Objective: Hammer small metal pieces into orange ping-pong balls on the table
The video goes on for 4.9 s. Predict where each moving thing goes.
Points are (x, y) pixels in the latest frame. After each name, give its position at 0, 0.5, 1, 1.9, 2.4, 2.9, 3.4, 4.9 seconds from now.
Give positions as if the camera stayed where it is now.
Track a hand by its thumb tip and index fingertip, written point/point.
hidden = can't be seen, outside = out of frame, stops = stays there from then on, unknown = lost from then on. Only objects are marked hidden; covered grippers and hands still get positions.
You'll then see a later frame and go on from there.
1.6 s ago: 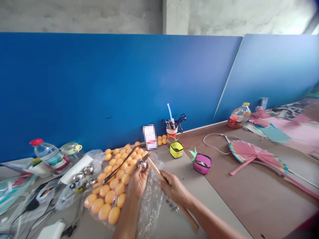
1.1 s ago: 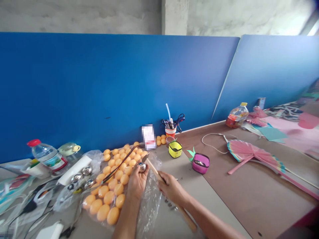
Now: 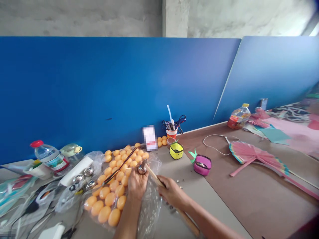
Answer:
right hand: (158, 190)/(156, 188) (157, 188)/(156, 186) (156, 189)/(157, 188) (157, 190)/(157, 189) (156, 189)/(156, 188) (157, 191)/(157, 190) (158, 191)/(155, 191) (156, 183)/(156, 184)

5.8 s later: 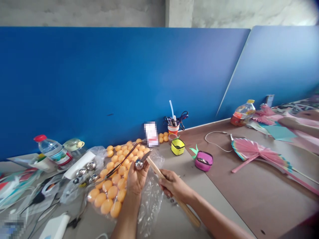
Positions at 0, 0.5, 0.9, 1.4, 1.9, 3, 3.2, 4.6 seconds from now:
right hand: (157, 179)/(155, 178) (158, 181)/(156, 179) (158, 181)/(156, 179) (156, 184)/(158, 184) (158, 178)/(158, 178) (155, 182)/(157, 183) (156, 182)/(158, 183) (158, 179)/(156, 177)

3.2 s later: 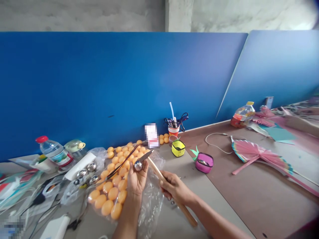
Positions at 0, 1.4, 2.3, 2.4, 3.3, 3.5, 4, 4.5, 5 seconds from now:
right hand: (157, 184)/(159, 185) (158, 180)/(157, 179) (157, 183)/(158, 184) (158, 182)/(155, 181) (156, 185)/(152, 180) (158, 185)/(154, 182) (158, 186)/(153, 181) (158, 187)/(153, 183) (159, 189)/(153, 184)

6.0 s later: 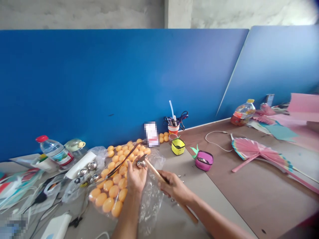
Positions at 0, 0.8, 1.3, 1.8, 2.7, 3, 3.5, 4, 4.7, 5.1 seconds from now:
left hand: (128, 159)/(138, 157) (128, 159)/(138, 156) (128, 159)/(138, 157) (130, 158)/(139, 156) (139, 160)/(139, 154) (138, 160)/(138, 156) (136, 160)/(136, 155) (136, 160)/(137, 153) (135, 159)/(138, 157) (133, 158)/(140, 159)
right hand: (158, 186)/(151, 180) (158, 183)/(151, 177) (158, 183)/(153, 179) (158, 182)/(152, 174) (157, 182)/(152, 177) (157, 180)/(155, 179) (157, 179)/(155, 177) (156, 181)/(157, 182) (159, 176)/(155, 175) (159, 178)/(158, 179)

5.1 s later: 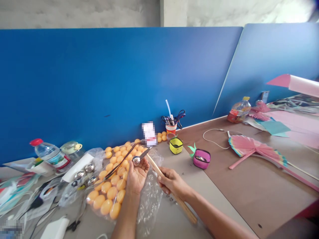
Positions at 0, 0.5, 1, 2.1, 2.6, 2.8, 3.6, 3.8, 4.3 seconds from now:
wooden-handled hammer: (159, 172) (159, 172) (160, 172) (166, 167) (164, 169) stops
left hand: (132, 159)/(138, 159) (135, 159)/(137, 160) (135, 159)/(139, 160) (138, 160)/(141, 160) (145, 162)/(138, 156) (145, 162)/(139, 156) (140, 161)/(137, 155) stops
right hand: (157, 178)/(157, 179) (156, 180)/(155, 179) (157, 178)/(156, 178) (160, 170)/(157, 168) (159, 173)/(156, 172) (159, 172)/(157, 172) (159, 173)/(158, 173) (159, 173)/(157, 173) (158, 174)/(153, 170)

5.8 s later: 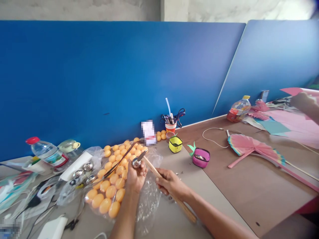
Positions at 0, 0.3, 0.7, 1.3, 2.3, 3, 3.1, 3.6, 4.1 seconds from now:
left hand: (134, 156)/(138, 164) (134, 157)/(137, 165) (133, 157)/(138, 164) (132, 156)/(138, 163) (129, 157)/(136, 158) stops

